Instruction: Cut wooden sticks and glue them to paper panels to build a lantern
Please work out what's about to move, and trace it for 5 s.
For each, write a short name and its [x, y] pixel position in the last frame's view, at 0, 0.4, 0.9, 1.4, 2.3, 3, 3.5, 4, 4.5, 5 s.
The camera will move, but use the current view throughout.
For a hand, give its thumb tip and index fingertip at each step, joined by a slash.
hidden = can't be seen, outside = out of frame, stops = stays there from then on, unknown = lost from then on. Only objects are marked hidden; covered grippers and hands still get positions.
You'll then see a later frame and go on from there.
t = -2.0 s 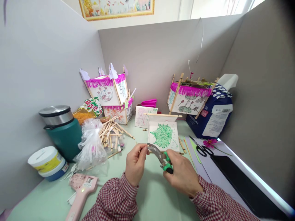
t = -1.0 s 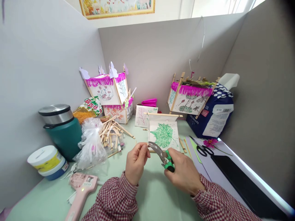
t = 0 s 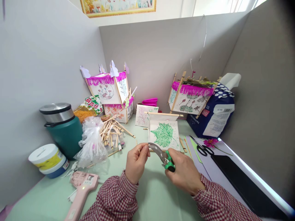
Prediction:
green-handled pruning shears: [167, 160] [166, 159] [166, 163] [167, 171] [171, 166] [165, 173] [160, 153] [156, 153] [161, 156] [167, 154]
wooden stick: hidden hidden hidden [146, 163] [151, 152] [145, 152] [148, 153] [143, 151] [149, 154] [148, 151]
wooden stick: [150, 150] [150, 151] [143, 163] [147, 162] [147, 153] [141, 156] [142, 153] [138, 152] [144, 155] [142, 153]
left hand: [148, 146]/[151, 149] [147, 146]/[150, 149] [144, 143]/[147, 144] [140, 142]/[141, 140] [151, 147]/[154, 147] [147, 146]/[150, 144] [149, 145]/[151, 148] [142, 142]/[146, 153] [148, 145]/[153, 155] [146, 145]/[153, 145]
right hand: [171, 168]/[171, 163] [170, 168]/[170, 163] [169, 171]/[171, 166] [162, 174]/[168, 167] [155, 166]/[158, 179] [175, 171]/[173, 168] [167, 155]/[166, 152] [164, 154]/[163, 146] [155, 171]/[160, 145] [167, 167]/[164, 150]

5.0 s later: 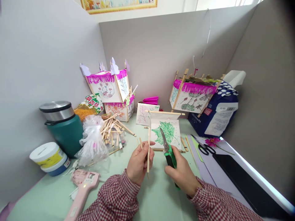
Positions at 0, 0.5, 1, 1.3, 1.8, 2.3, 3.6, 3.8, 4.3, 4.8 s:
green-handled pruning shears: [169, 153] [162, 159] [161, 161] [161, 161] [160, 163] [162, 163] [161, 162] [162, 163] [163, 160] [163, 161]
left hand: [148, 144]/[155, 144] [146, 143]/[149, 139] [147, 143]/[146, 135] [151, 144]/[144, 134] [149, 144]/[143, 133] [147, 144]/[146, 134] [147, 144]/[146, 133] [147, 145]/[146, 133] [151, 145]/[149, 135] [154, 148]/[149, 135]
right hand: [168, 166]/[166, 149] [167, 169]/[163, 146] [165, 174]/[157, 152] [164, 175]/[157, 154] [162, 177]/[157, 165] [165, 177]/[159, 170] [163, 175]/[159, 165] [164, 175]/[160, 171] [166, 171]/[160, 155] [164, 171]/[160, 157]

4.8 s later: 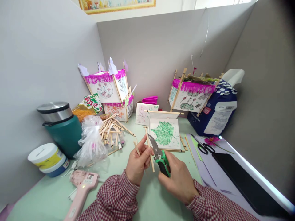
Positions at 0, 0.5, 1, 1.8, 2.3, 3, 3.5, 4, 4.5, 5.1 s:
green-handled pruning shears: [161, 160] [161, 160] [164, 156] [161, 159] [161, 160] [158, 165] [161, 164] [165, 164] [165, 162] [165, 161]
wooden stick: [150, 150] [146, 150] [150, 154] [147, 149] [148, 150] [144, 154] stops
left hand: [152, 148]/[148, 135] [148, 146]/[148, 136] [151, 148]/[150, 138] [150, 147]/[149, 138] [151, 148]/[149, 139] [149, 148]/[150, 140] [151, 148]/[153, 143] [151, 149]/[154, 143] [151, 149]/[153, 142] [152, 152]/[154, 145]
right hand: [163, 171]/[159, 156] [163, 170]/[159, 151] [165, 166]/[165, 147] [163, 171]/[161, 148] [163, 169]/[160, 150] [161, 154]/[166, 165] [164, 150]/[165, 161] [166, 148]/[167, 159] [168, 146]/[167, 158] [171, 143]/[172, 156]

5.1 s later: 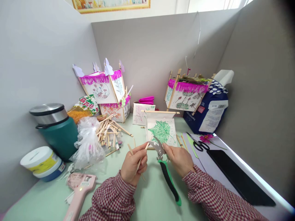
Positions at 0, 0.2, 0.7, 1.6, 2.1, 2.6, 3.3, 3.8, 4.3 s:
green-handled pruning shears: [163, 160] [172, 152] [161, 161] [160, 170] [162, 171] [160, 171] [170, 152] [158, 166] [161, 161]
wooden stick: [142, 155] [140, 155] [144, 155] [149, 150] [152, 154] [151, 158] [143, 148] [148, 152] [147, 150]
wooden stick: [132, 153] [130, 152] [133, 154] [137, 155] [141, 161] [138, 154] [135, 154] [139, 155] [137, 155]
left hand: [149, 152]/[152, 145] [146, 149]/[149, 141] [149, 149]/[149, 142] [151, 151]/[151, 143] [146, 145]/[160, 148] [147, 145]/[152, 151] [146, 146]/[148, 141] [151, 150]/[154, 146] [150, 149]/[153, 146]
right hand: [168, 142]/[169, 154] [174, 140]/[173, 150] [163, 147]/[163, 157] [158, 152]/[159, 157] [164, 144]/[166, 150] [161, 158]/[165, 163] [175, 156]/[172, 154] [156, 159]/[164, 170] [159, 153]/[164, 164]

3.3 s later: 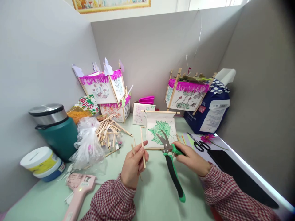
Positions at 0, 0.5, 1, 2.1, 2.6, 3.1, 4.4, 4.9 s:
green-handled pruning shears: [170, 153] [158, 167] [160, 161] [164, 152] [157, 164] [159, 161] [178, 141] [158, 161]
wooden stick: [143, 148] [148, 152] [146, 151] [146, 155] [142, 164] [145, 160] [144, 165] [142, 165]
wooden stick: [135, 154] [139, 156] [137, 155] [134, 156] [135, 156] [135, 156] [131, 163] [132, 158]
left hand: [146, 146]/[148, 141] [151, 150]/[154, 147] [150, 150]/[153, 146] [148, 153]/[153, 147] [147, 149]/[147, 152] [150, 152]/[151, 148] [148, 153]/[150, 147] [148, 150]/[149, 146]
right hand: [175, 156]/[172, 155] [156, 160]/[164, 170] [158, 154]/[163, 165] [162, 147]/[169, 159] [155, 157]/[164, 168] [159, 150]/[168, 163] [173, 137]/[179, 151] [156, 155]/[165, 166]

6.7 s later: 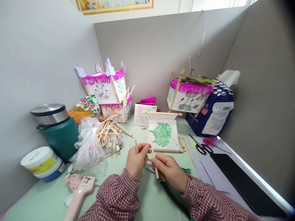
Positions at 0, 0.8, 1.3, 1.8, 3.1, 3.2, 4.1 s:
wooden stick: [154, 158] [154, 159] [150, 151] [151, 147] [154, 153] [155, 153] [139, 143]
wooden stick: [137, 151] [139, 152] [137, 152] [140, 153] [146, 154] [145, 153] [131, 152]
left hand: [151, 143]/[150, 148] [154, 148]/[154, 150] [154, 147]/[151, 152] [155, 149]/[156, 151] [159, 153]/[157, 157] [159, 153]/[158, 157] [142, 141]/[143, 146]
right hand: [152, 158]/[153, 168] [152, 161]/[155, 172] [154, 159]/[156, 173] [157, 160]/[155, 167] [157, 167]/[154, 175] [157, 166]/[154, 174] [162, 173]/[168, 164]

